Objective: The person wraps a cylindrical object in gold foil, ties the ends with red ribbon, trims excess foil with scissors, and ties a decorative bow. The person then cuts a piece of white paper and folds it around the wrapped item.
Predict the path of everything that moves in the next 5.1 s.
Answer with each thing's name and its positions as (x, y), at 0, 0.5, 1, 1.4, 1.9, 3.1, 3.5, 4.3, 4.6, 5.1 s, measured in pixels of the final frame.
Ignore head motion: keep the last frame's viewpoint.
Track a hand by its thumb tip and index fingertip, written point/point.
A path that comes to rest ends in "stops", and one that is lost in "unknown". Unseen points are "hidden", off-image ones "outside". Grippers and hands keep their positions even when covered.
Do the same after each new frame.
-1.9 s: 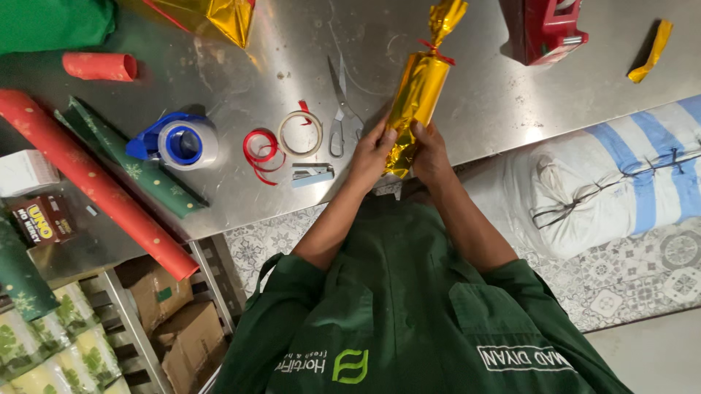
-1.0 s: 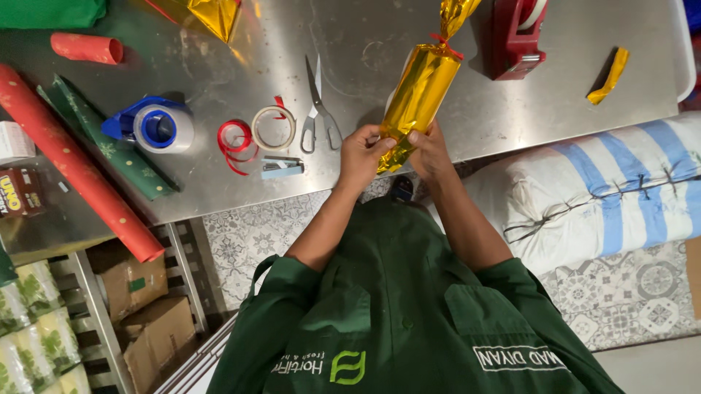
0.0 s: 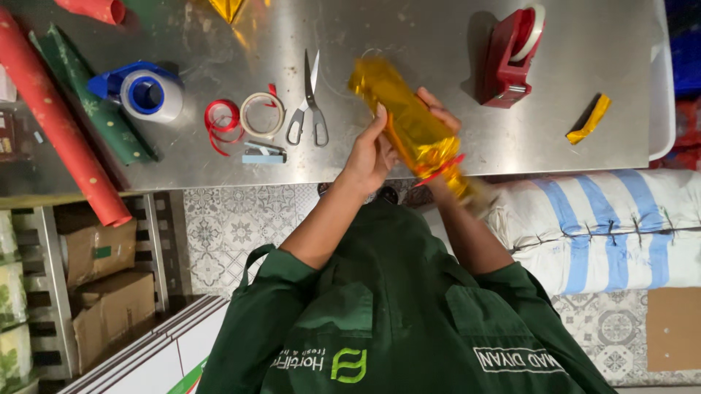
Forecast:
gold foil-wrapped cylinder: (417, 129) (396, 135) (395, 146) (394, 152) (392, 145) (402, 140) (404, 144) (391, 154) (396, 160) (396, 160)
left hand: (379, 108)/(404, 109) (387, 127)/(397, 107) (399, 143)/(398, 117) (400, 142)/(400, 115) (413, 148)/(397, 114) (407, 159)/(396, 105) (405, 161)/(403, 110) (400, 175)/(405, 134) (392, 187)/(405, 134) (388, 185)/(408, 133)
right hand: (398, 137)/(433, 106) (422, 117)/(416, 82) (405, 103)/(404, 86) (400, 102)/(405, 92) (394, 95)/(404, 96) (411, 100)/(416, 104) (414, 115)/(406, 111) (427, 154)/(407, 124) (432, 156)/(421, 144) (418, 176)/(419, 145)

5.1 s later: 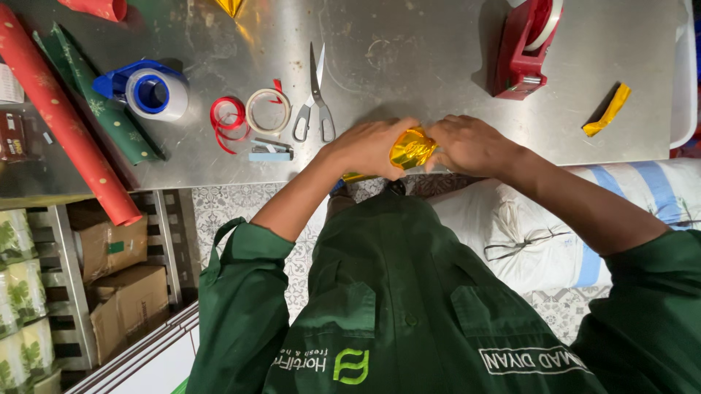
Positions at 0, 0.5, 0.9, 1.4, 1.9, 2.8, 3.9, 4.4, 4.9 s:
gold foil-wrapped cylinder: (405, 151) (405, 146) (403, 145) (401, 148) (400, 145) (397, 130) (405, 139) (398, 150) (392, 156)
left hand: (397, 176)/(418, 123) (412, 173)/(415, 130) (392, 177)/(412, 124) (383, 182)/(406, 123) (378, 162)/(411, 117) (385, 126)/(387, 87) (419, 140)/(401, 104) (429, 126)/(422, 104) (418, 116)/(413, 116)
right hand: (428, 167)/(429, 135) (432, 148)/(422, 128) (446, 136)/(438, 124) (438, 150)/(444, 141) (437, 146)/(438, 143) (447, 113)/(441, 108) (442, 103)/(436, 98) (433, 102)/(433, 101) (417, 104)/(425, 109)

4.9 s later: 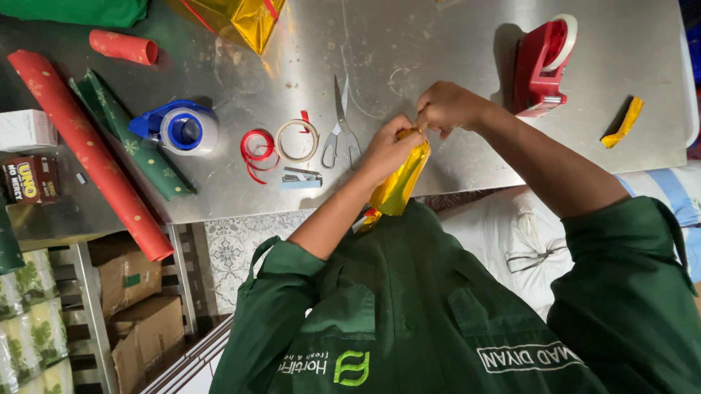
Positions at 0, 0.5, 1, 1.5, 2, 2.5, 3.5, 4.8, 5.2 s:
gold foil-wrapped cylinder: (400, 175) (395, 173) (393, 163) (408, 163) (406, 170) (403, 173) (446, 163) (482, 164) (477, 163)
left hand: (422, 136)/(417, 136) (419, 128)/(422, 128) (413, 115)/(416, 117) (426, 115)/(433, 119) (423, 122)/(436, 128) (425, 125)/(436, 132) (478, 121)/(478, 123) (486, 121)/(489, 124) (482, 123)/(484, 124)
right hand: (420, 124)/(428, 128) (405, 107)/(422, 117) (425, 99)/(418, 89) (453, 83)/(451, 84) (446, 111)/(450, 101) (449, 116)/(449, 106) (481, 98)/(494, 100) (519, 118)/(518, 122) (517, 125)/(513, 131)

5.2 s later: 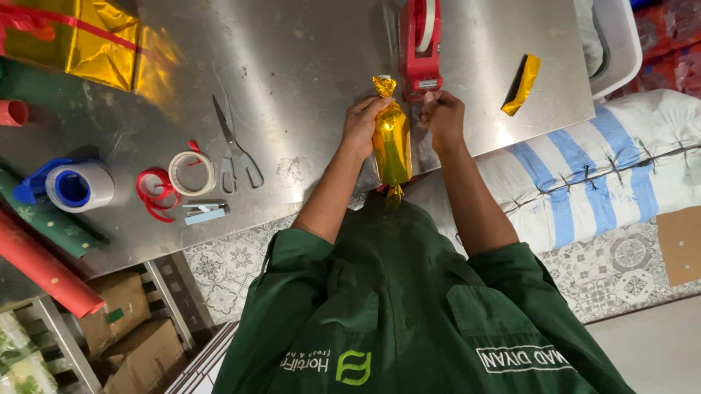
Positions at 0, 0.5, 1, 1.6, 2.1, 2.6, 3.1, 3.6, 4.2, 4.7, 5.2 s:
left hand: (386, 99)/(391, 100) (390, 103)/(397, 101) (389, 105)/(399, 105) (386, 107)/(393, 103) (381, 107)/(379, 105) (374, 100)/(374, 100) (379, 97)/(381, 96) (378, 97)/(383, 97) (381, 97)/(376, 85) (379, 96)/(371, 80) (379, 96)/(377, 85)
right hand: (427, 95)/(425, 101) (401, 102)/(408, 101) (398, 105)/(407, 102) (392, 105)/(398, 100) (388, 106)/(396, 102) (397, 105)/(396, 103) (392, 101)/(389, 82) (390, 99)/(398, 65) (396, 99)/(399, 72) (397, 99)/(398, 72) (391, 97)/(387, 65)

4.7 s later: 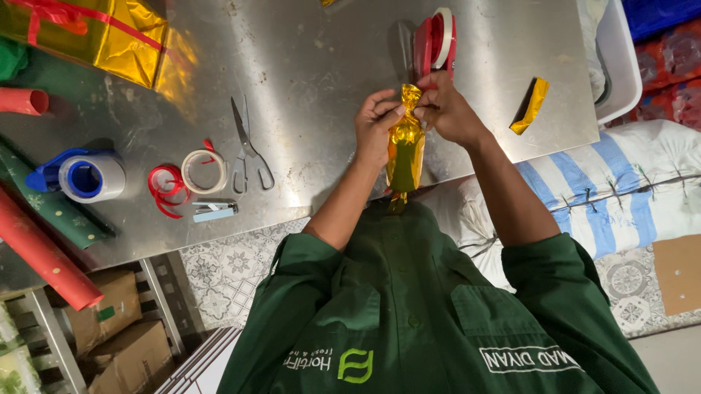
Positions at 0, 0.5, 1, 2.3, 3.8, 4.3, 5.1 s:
gold foil-wrapped cylinder: (405, 153) (405, 154) (409, 156) (401, 155) (393, 146) (366, 140) (327, 117)
left hand: (401, 108)/(393, 92) (400, 108)/(399, 97) (403, 112)/(406, 104) (395, 105)/(397, 108) (379, 105)/(376, 94) (357, 99)/(352, 97) (297, 76)/(303, 79)
right hand: (418, 111)/(420, 85) (412, 109)/(411, 78) (412, 102)/(420, 79) (406, 115)/(410, 101) (403, 105)/(398, 99) (367, 102)/(361, 92) (331, 155)/(340, 103)

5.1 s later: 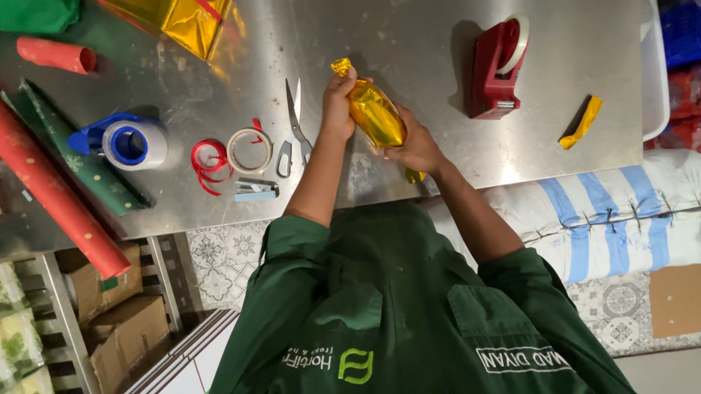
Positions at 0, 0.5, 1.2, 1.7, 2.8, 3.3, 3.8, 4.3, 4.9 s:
gold foil-wrapped cylinder: (377, 114) (372, 113) (372, 112) (380, 118) (392, 122) (374, 136) (346, 147) (341, 145) (336, 141)
left hand: (351, 69)/(356, 74) (341, 66)/(348, 73) (346, 58)/(344, 53) (351, 70)/(340, 65) (341, 80)/(332, 77) (323, 94)/(319, 87) (298, 102)/(295, 80) (309, 101)/(298, 92) (298, 84)/(290, 83)
right hand: (379, 152)/(393, 102) (383, 145)/(391, 104) (393, 131)/(381, 114) (410, 129)/(389, 117) (429, 121)/(384, 126) (408, 133)/(368, 142) (381, 146)/(339, 148) (378, 148)/(337, 143) (374, 142)/(329, 138)

